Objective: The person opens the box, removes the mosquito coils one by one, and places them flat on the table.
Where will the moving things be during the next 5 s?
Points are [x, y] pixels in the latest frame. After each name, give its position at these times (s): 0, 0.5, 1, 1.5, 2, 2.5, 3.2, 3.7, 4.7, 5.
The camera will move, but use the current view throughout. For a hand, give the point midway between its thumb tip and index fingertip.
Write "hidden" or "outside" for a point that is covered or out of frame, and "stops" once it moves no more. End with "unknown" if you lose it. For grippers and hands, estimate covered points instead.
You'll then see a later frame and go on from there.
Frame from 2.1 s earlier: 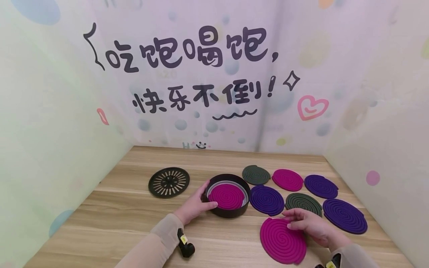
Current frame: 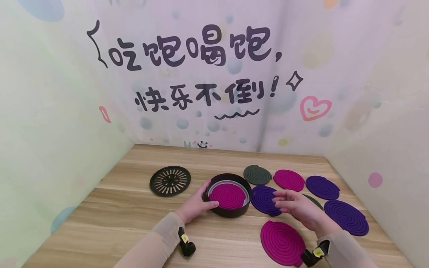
right hand: [274, 197] [251, 182] [236, 177] [231, 177] [231, 179] [230, 182] [230, 181] [231, 180] stops

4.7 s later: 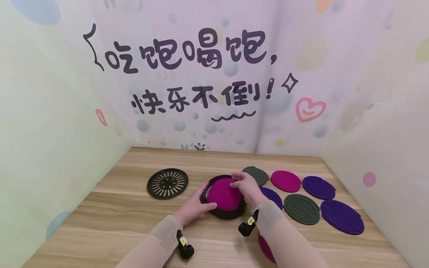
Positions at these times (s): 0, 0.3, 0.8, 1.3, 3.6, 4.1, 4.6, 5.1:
magenta spiral mosquito coil: [225, 195] [225, 194] [224, 194] [225, 194] hidden [328, 245] stops

